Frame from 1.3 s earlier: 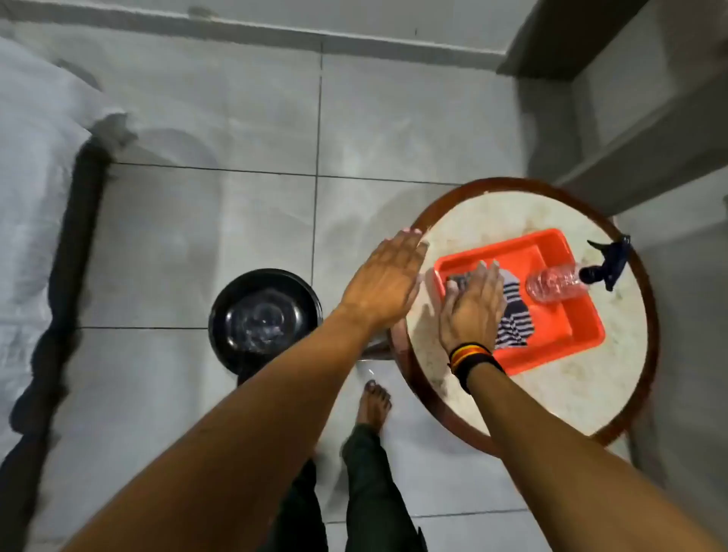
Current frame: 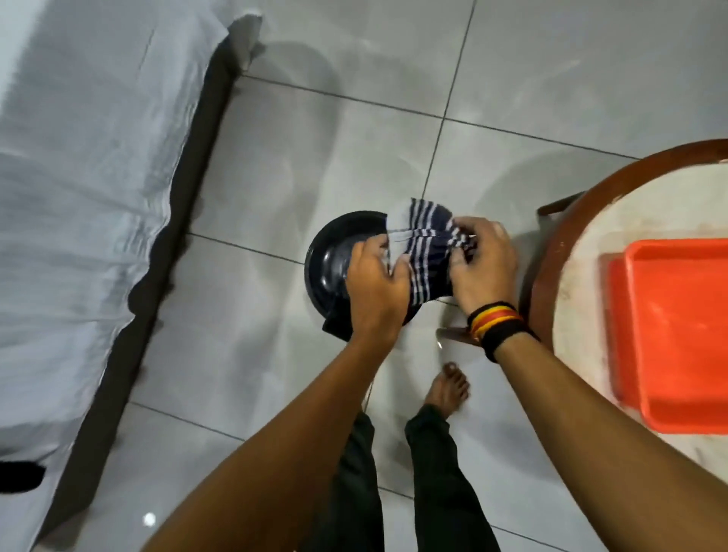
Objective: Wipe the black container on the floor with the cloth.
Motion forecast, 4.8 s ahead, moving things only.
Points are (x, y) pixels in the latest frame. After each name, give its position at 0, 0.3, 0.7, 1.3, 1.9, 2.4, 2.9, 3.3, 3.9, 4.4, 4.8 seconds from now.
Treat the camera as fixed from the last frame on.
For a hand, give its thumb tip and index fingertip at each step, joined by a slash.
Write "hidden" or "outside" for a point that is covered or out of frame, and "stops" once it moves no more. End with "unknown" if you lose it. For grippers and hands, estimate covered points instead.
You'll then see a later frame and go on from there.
navy and white striped cloth: (424, 248) (363, 277) (372, 271) (376, 277) (381, 281) (337, 258) (372, 232) (383, 302) (368, 256) (391, 273) (392, 302)
round black container: (362, 269) (362, 269) (365, 268) (373, 271) (375, 272) (374, 271) (378, 274) (377, 272) (352, 271) stops
left hand: (402, 256)/(390, 240) (352, 300)/(336, 282) (365, 329)/(311, 293) (347, 327)/(313, 288) (346, 325)/(313, 289) (352, 329)/(312, 295) (355, 328)/(310, 290) (355, 324)/(312, 290) (371, 343)/(307, 310) (364, 326)/(325, 249) (363, 326)/(327, 249)
right hand: (461, 254)/(454, 226) (397, 267)/(392, 248) (353, 295)/(356, 263) (373, 307)/(365, 277) (379, 310)/(370, 283) (318, 289)/(312, 270) (356, 226)/(364, 214) (376, 330)/(368, 302) (367, 272)/(357, 246) (382, 285)/(396, 260) (387, 323)/(390, 289)

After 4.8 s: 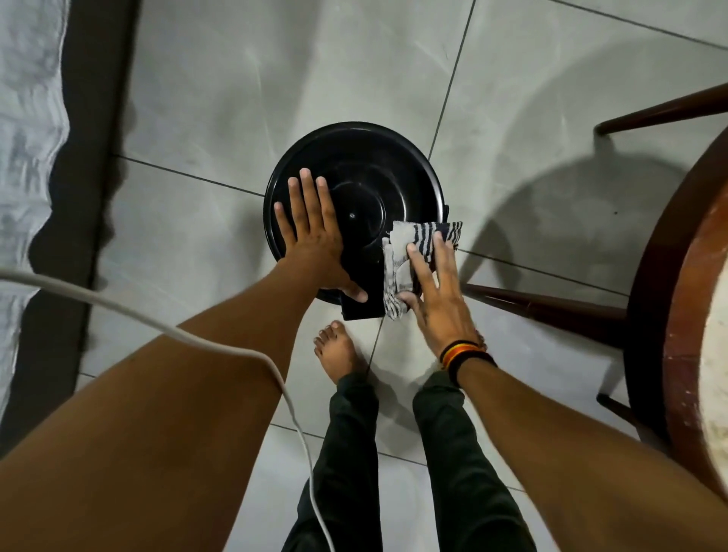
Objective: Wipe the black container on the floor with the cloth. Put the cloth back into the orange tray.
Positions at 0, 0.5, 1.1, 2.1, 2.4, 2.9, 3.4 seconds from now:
navy and white striped cloth: (417, 262) (416, 251) (397, 170) (381, 214) (383, 218) (422, 236) outside
left hand: (375, 297)/(318, 182) (375, 297)/(317, 181) (376, 295)/(315, 180) (381, 289)/(315, 183) (381, 258)/(328, 189) (410, 244)/(396, 235) outside
right hand: (406, 289)/(413, 242) (404, 278)/(419, 230) (376, 183)/(386, 140) (355, 248)/(349, 203) (400, 222)/(441, 207) (446, 249)/(451, 241) outside

